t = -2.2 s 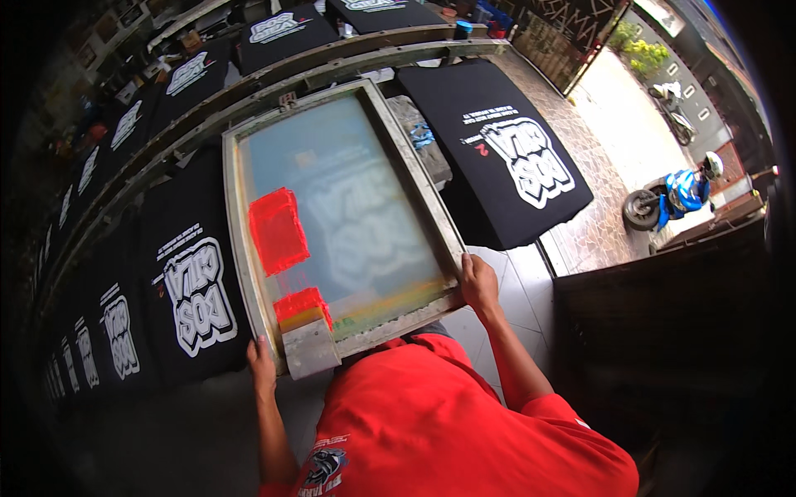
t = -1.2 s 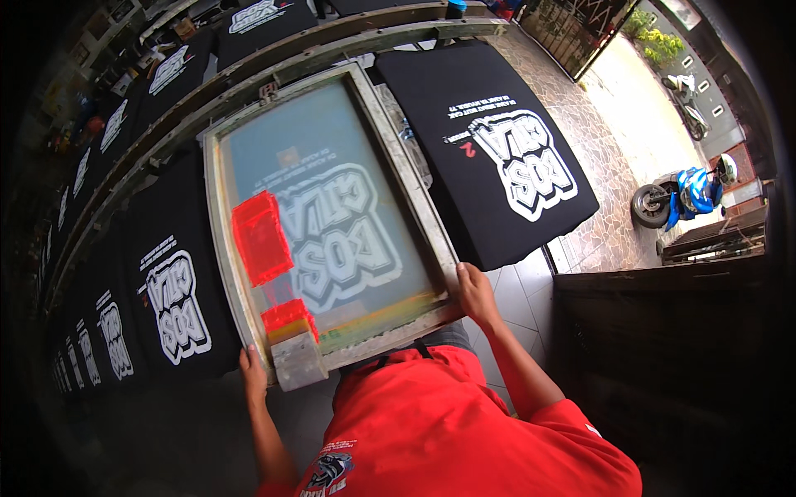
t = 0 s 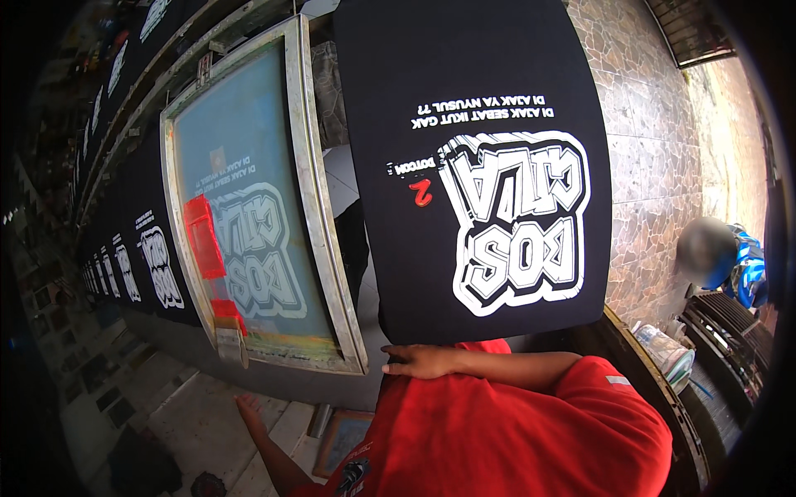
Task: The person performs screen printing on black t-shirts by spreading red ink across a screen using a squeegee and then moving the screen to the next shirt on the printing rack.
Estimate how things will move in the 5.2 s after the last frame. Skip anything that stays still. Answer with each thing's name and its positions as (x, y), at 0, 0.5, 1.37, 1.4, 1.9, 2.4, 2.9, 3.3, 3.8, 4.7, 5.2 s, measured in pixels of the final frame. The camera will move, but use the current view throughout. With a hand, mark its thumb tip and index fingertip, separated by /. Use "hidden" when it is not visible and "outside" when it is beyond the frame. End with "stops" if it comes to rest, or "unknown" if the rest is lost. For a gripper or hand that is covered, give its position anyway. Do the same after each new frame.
screen printing frame: (244, 201) (244, 201) (255, 224) (254, 222) (263, 207) (275, 198) (255, 211) (250, 215) stops
squeegee: (230, 342) (230, 342) (230, 342) (230, 342) (230, 342) (240, 332) (202, 286) (199, 202) (218, 243) (205, 222) (210, 194)
left hand: (233, 395)/(244, 393) (227, 390)/(242, 384) (203, 328)/(215, 319) (207, 321)/(221, 313) (223, 300)/(231, 292) (226, 302)/(233, 298) (224, 307)/(233, 305) stops
right hand: (384, 368)/(387, 351) (384, 368)/(385, 349) (389, 336)/(392, 317) (392, 337)/(395, 317) (402, 314)/(411, 300) (256, 353)/(243, 336) (205, 296)/(201, 294) (197, 210)/(194, 207) (215, 257)/(212, 251) (198, 242)/(197, 240) (201, 221)/(199, 210)

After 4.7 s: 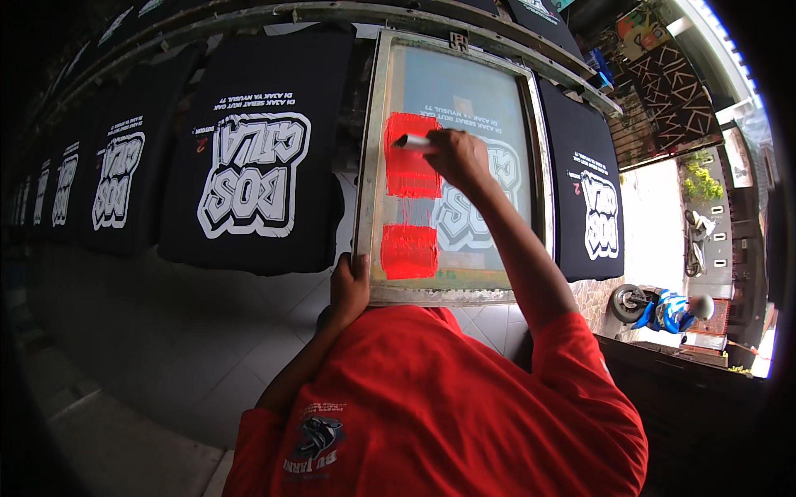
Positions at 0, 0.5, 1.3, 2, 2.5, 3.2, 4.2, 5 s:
screen printing frame: (454, 164) (459, 167) (457, 171) (531, 198) (608, 272) (601, 256) (339, 176) (248, 159)
squeegee: (417, 143) (419, 125) (405, 277) (454, 340) (522, 362) (525, 344) (245, 306) (168, 269)
left hand: (367, 256)/(359, 264) (367, 256)/(359, 264) (360, 250)/(352, 256) (414, 303)/(403, 296) (528, 296)/(512, 294) (541, 275)/(524, 272) (185, 267)/(192, 266) (144, 244)/(154, 249)
right hand: (434, 151)/(433, 149) (432, 137)/(431, 128) (465, 285)/(499, 259) (598, 318)/(584, 319) (588, 404)/(574, 401) (582, 388)/(569, 386) (483, 333)/(466, 341) (360, 244)/(359, 268)

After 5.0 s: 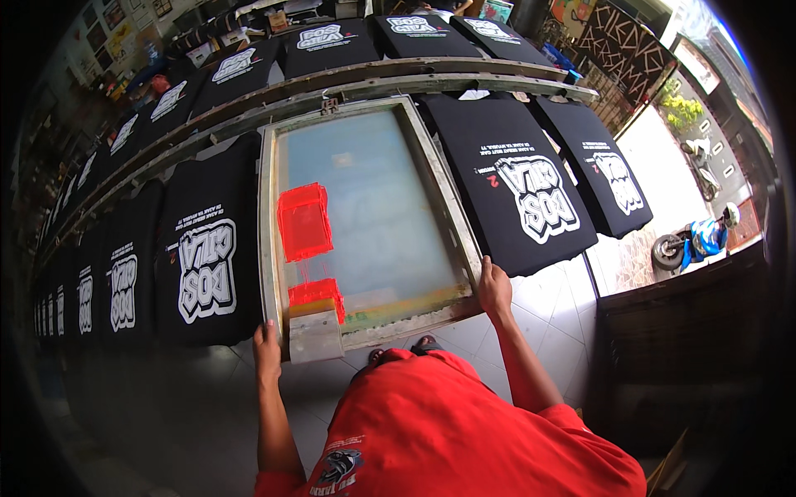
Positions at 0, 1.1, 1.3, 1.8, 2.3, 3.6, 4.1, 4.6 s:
screen printing frame: (363, 221) (366, 214) (361, 221) (354, 207) stops
left hand: (268, 320)/(277, 324) (276, 312)/(280, 314) (254, 321)/(253, 322) (528, 317)/(520, 322) (510, 357)/(509, 376) (550, 369)/(551, 382) (504, 382)/(506, 395) (506, 368)/(502, 384)
right hand: (487, 256)/(485, 279) (485, 261)/(478, 276) (484, 275)/(478, 275) (585, 347)/(580, 353) (606, 346)/(603, 352) (602, 293)/(602, 296) (589, 298)/(589, 305) (587, 306)/(584, 313)

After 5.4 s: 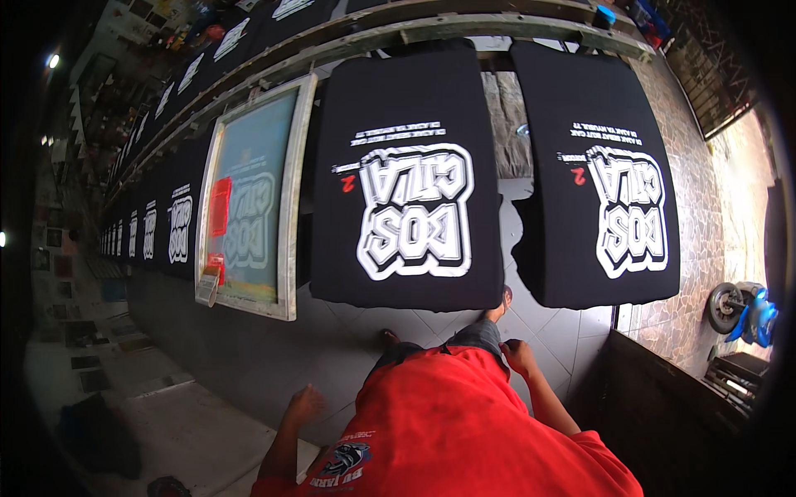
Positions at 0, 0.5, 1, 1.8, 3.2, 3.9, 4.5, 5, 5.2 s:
squeegee: (208, 286) (208, 286) (208, 286) (208, 285) (225, 202) (221, 229) (219, 233) (223, 178) (210, 210)
left hand: (312, 387)/(320, 393) (204, 328)/(215, 322) (199, 274)/(215, 275) (218, 261)/(227, 265) stops
right hand: (499, 345)/(502, 349) (349, 318)/(353, 316) (315, 293)/(316, 289) (212, 303)/(209, 287) (229, 206)/(227, 203) (225, 230)/(222, 227) (222, 233)/(221, 230) (224, 186)/(226, 178) (211, 220)/(214, 214)

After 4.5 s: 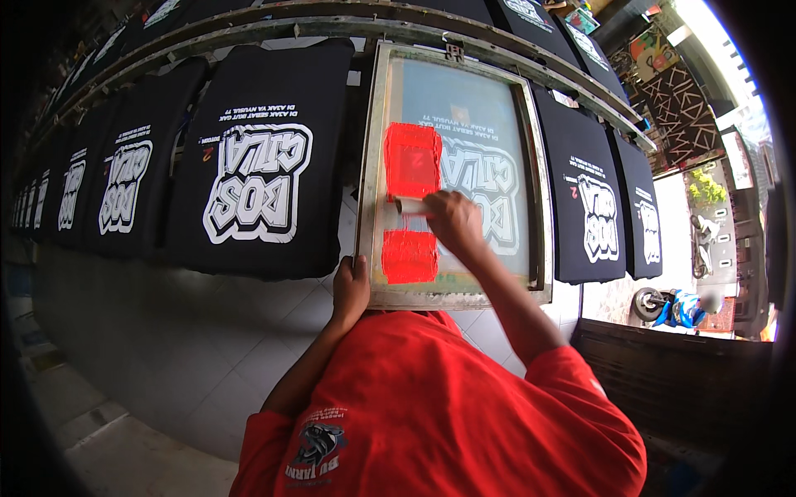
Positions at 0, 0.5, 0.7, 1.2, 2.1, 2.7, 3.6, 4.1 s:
screen printing frame: (454, 171) (456, 172) (457, 173) (460, 177) (323, 166) (240, 169) (245, 160) (245, 160)
squeegee: (410, 205) (418, 127) (420, 160) (406, 281) (248, 289) (192, 275) (219, 273) (208, 266)
left hand: (361, 256)/(359, 265) (359, 252)/(357, 262) (361, 250)/(358, 261) (356, 249)/(353, 258) (197, 255)/(208, 258) (149, 246)/(159, 251) (170, 243)/(176, 248) (171, 240)/(177, 246)
right hand: (434, 206)/(431, 201) (431, 140)/(432, 131) (440, 182)/(438, 175) (428, 307)/(447, 273) (450, 284)/(448, 284) (336, 274)/(341, 278) (350, 267)/(367, 265) (192, 289)/(187, 268)

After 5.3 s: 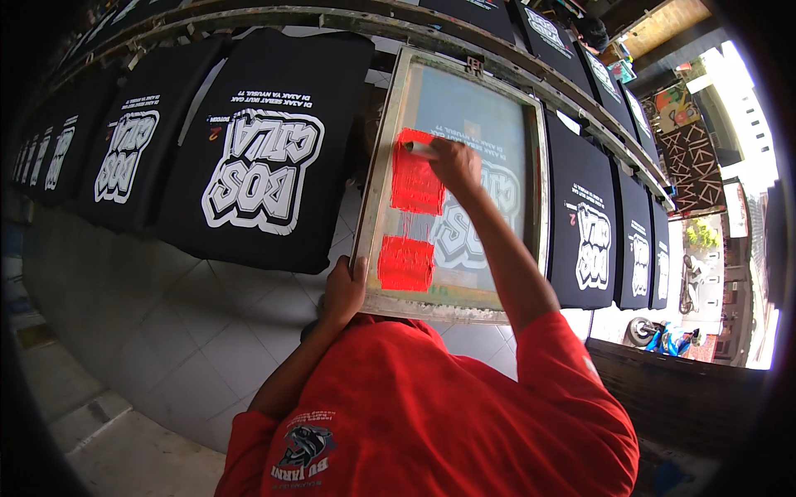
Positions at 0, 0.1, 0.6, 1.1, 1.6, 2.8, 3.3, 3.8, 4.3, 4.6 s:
screen printing frame: (458, 184) (452, 181) (453, 182) (454, 187) (457, 188) (239, 159) (246, 156) (249, 153) (247, 151) (233, 150)
squeegee: (422, 150) (418, 153) (419, 142) (402, 270) (398, 286) (189, 254) (200, 252) (201, 254) (199, 254) (197, 235)
left hand: (362, 259)/(353, 267) (360, 258)/(352, 267) (361, 258)/(353, 267) (363, 252)/(354, 260) (355, 253)/(344, 262) (148, 226)/(156, 232) (157, 223)/(165, 230) (165, 224)/(170, 229) (170, 223)/(174, 228) (171, 225)/(177, 231)
right hand: (435, 158)/(432, 152) (435, 164)/(431, 160) (429, 154)/(432, 147) (417, 286)/(417, 272) (534, 279)/(545, 283) (347, 258)/(347, 276) (354, 261)/(356, 276) (347, 260)/(359, 261) (184, 281)/(180, 257) (187, 239)/(186, 230)

